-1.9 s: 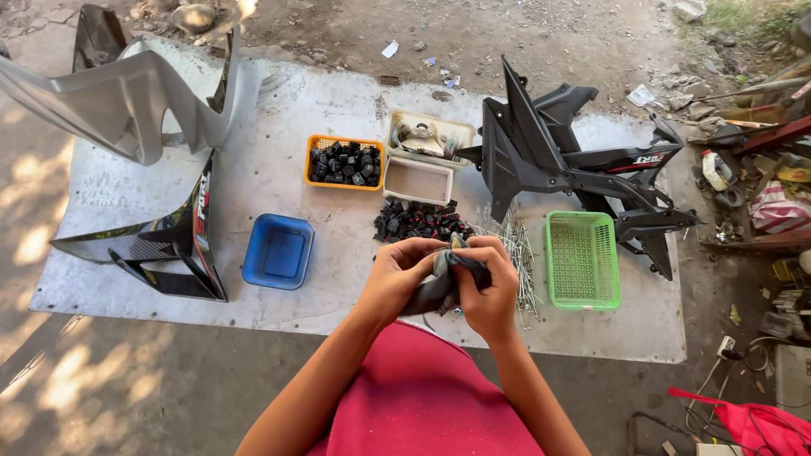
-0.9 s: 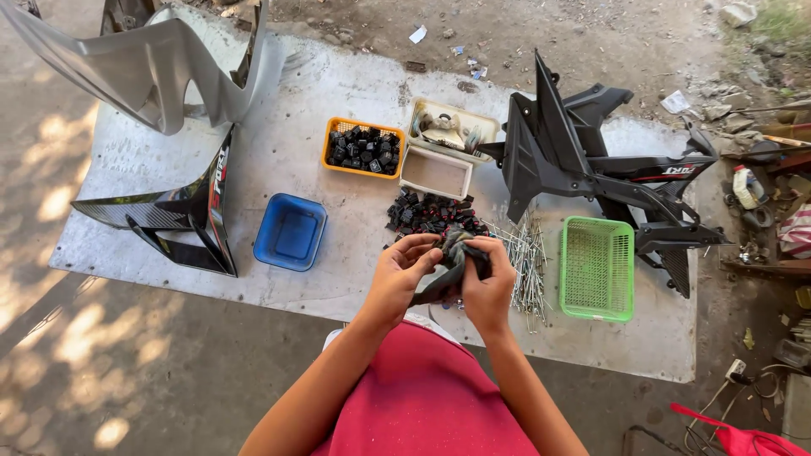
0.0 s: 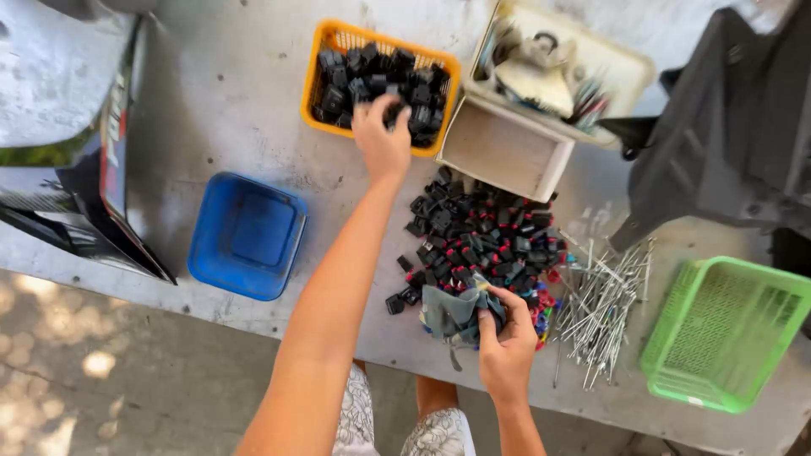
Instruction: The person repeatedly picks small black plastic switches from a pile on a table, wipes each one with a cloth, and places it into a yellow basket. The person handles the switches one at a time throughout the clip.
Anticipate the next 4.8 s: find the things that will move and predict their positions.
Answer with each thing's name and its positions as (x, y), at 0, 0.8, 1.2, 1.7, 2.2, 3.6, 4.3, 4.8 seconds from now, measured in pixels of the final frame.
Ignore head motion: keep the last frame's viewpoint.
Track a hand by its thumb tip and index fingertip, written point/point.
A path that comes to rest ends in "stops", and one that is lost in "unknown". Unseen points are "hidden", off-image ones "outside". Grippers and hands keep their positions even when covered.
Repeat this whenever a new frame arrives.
grey-green cloth: (459, 313) (448, 360) (458, 365) outside outside outside outside outside
black switch with red button: hidden (403, 266) (438, 355) outside hidden hidden hidden hidden
left hand: (407, 114)/(399, 103) (401, 273)/(400, 262) (443, 348)/(445, 329) outside outside outside outside outside
right hand: (481, 313)/(489, 288) (482, 338)/(463, 322) (468, 357)/(472, 332) outside outside outside outside outside

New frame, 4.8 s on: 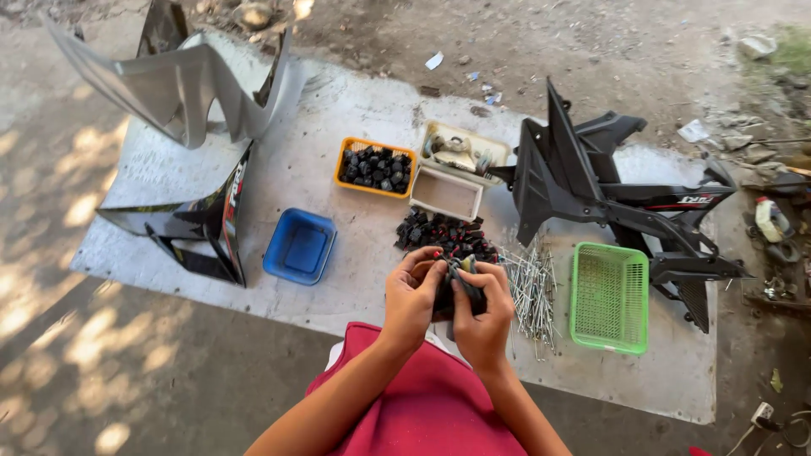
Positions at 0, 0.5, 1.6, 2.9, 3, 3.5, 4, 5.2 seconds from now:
grey-green cloth: (456, 291) (406, 307) (425, 299) (445, 274) (454, 276) (450, 266) (459, 283) (455, 269)
black switch with red button: (438, 260) (355, 233) (362, 167) (362, 167) hidden hidden hidden hidden
left hand: (442, 265)/(441, 254) (363, 238)/(354, 238) (397, 296)/(396, 276) (424, 254)/(444, 264) (430, 253)/(448, 266) (425, 227)/(451, 245) (439, 212)/(448, 233) (449, 238)/(459, 250)
right hand: (458, 278)/(460, 277) (425, 279)/(431, 262) (449, 285)/(448, 283) (440, 274)/(437, 271) (451, 264)/(447, 262) (445, 255)/(438, 252) (466, 253)/(467, 245) (461, 262)/(460, 264)

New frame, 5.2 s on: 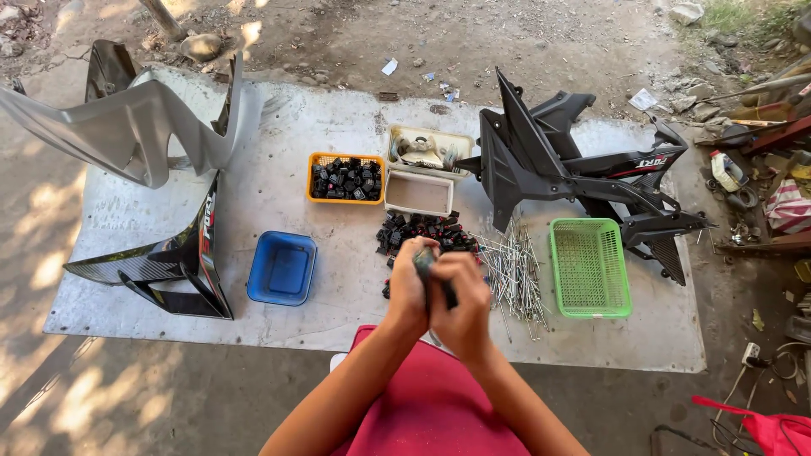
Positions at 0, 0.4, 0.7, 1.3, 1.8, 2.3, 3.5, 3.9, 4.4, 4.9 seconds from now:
grey-green cloth: (431, 272) (474, 259) (441, 289) (466, 264) (442, 264) (463, 253) (394, 274) (397, 269) (399, 274) (399, 276)
small black switch: hidden (423, 257) (425, 253) (429, 242) (438, 254) (446, 264) hidden (311, 180) hidden hidden
small black switch: hidden hidden hidden hidden hidden hidden hidden hidden (368, 222) (371, 242)
left hand: (422, 241)/(433, 252) (399, 233)/(438, 254) (400, 249)/(442, 272) (416, 220)/(450, 236) (412, 227)/(417, 227) (437, 250)/(430, 236) (382, 234)/(386, 256) (319, 182)/(309, 183) unknown
right hand: (436, 265)/(434, 267) (482, 243)/(486, 244) (443, 268)/(438, 264) (474, 250)/(477, 246) (444, 256)/(442, 258) (468, 237)/(467, 236) (392, 248)/(389, 243) (404, 243)/(400, 237) (406, 252)/(407, 247) (405, 268)/(410, 254)

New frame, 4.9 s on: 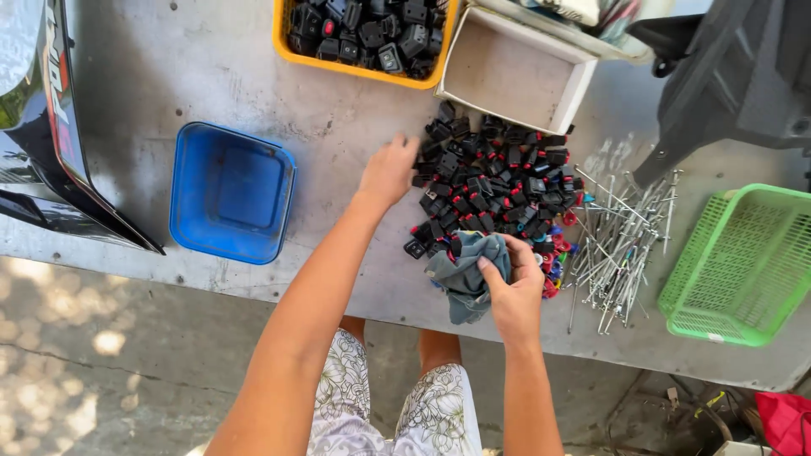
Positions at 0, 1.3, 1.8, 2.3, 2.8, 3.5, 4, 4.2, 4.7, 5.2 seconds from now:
grey-green cloth: (469, 274) outside outside outside outside outside outside (539, 398) (482, 231) (469, 269)
small black switch: (419, 155) outside outside hidden hidden hidden hidden (437, 298) outside hidden
left hand: (413, 170)/(413, 148) outside outside outside unknown
right hand: (481, 260)/(496, 233) outside outside outside outside outside outside (597, 347)/(583, 334) (527, 207)/(523, 197) (505, 239)/(516, 222)

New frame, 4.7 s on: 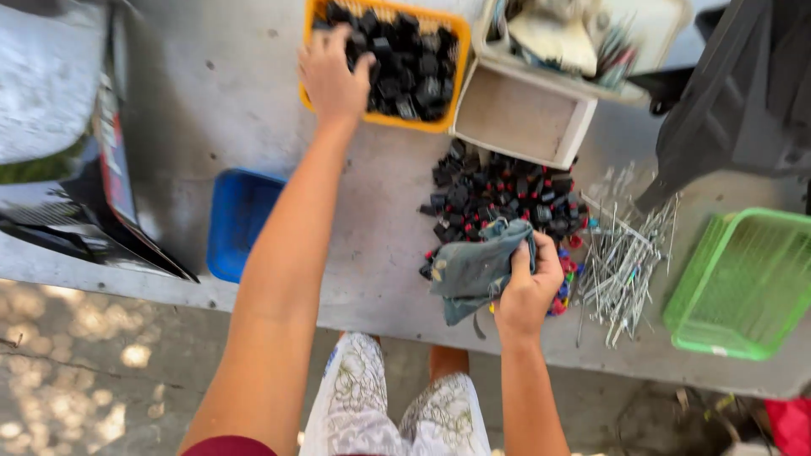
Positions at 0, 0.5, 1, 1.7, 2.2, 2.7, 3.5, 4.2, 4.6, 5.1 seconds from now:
grey-green cloth: (479, 267) (469, 301) (507, 355) outside outside outside outside outside outside outside
small black switch: hidden (436, 202) (465, 286) outside outside outside outside outside outside outside
left hand: (369, 60)/(350, 31) (441, 216)/(439, 191) (460, 297)/(466, 274) outside outside outside outside outside outside outside
right hand: (520, 246)/(516, 237) (502, 272)/(512, 257) (504, 343)/(518, 318) outside outside outside outside outside unknown

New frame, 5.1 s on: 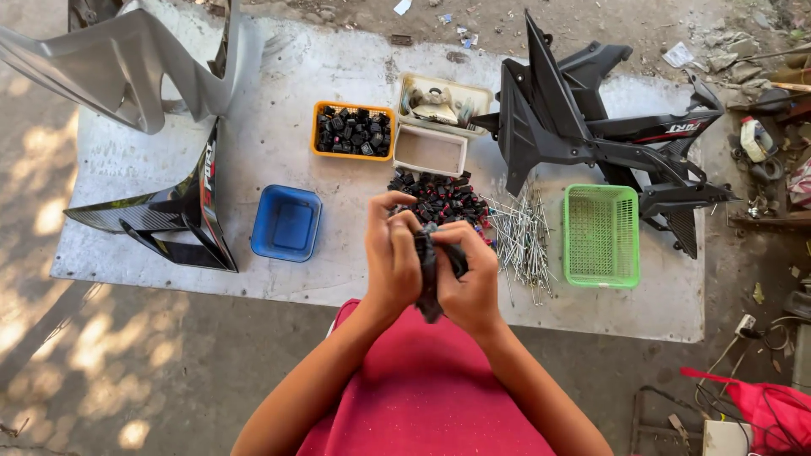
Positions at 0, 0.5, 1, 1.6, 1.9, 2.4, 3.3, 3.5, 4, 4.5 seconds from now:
grey-green cloth: (433, 266) (435, 247) (424, 231) (405, 214) (405, 206) (420, 223) (445, 220) (452, 227) (456, 196) (458, 208)
small black switch: (419, 241) (403, 239) (393, 238) (338, 129) (336, 120) hidden hidden hidden hidden hidden
small black switch: hidden hidden (390, 209) (390, 209) (390, 209) (389, 211) (434, 212) (436, 211) (444, 207) (439, 206)
left hand: (398, 219)/(412, 200) (410, 201)/(433, 215) (381, 227)/(401, 230) (348, 136)/(348, 139) (337, 122)/(334, 113) (392, 220)/(389, 199) (427, 209)/(443, 211) (429, 207)/(449, 213) (414, 196)/(456, 204) (429, 199)/(443, 218)
right hand: (436, 247)/(429, 243) (429, 240)/(429, 233) (428, 227)/(428, 218) (412, 205)/(418, 185) (411, 202)/(409, 189) (434, 207)/(426, 196) (444, 221)/(445, 207) (444, 227)/(440, 212) (456, 190)/(456, 182) (459, 203)/(459, 189)

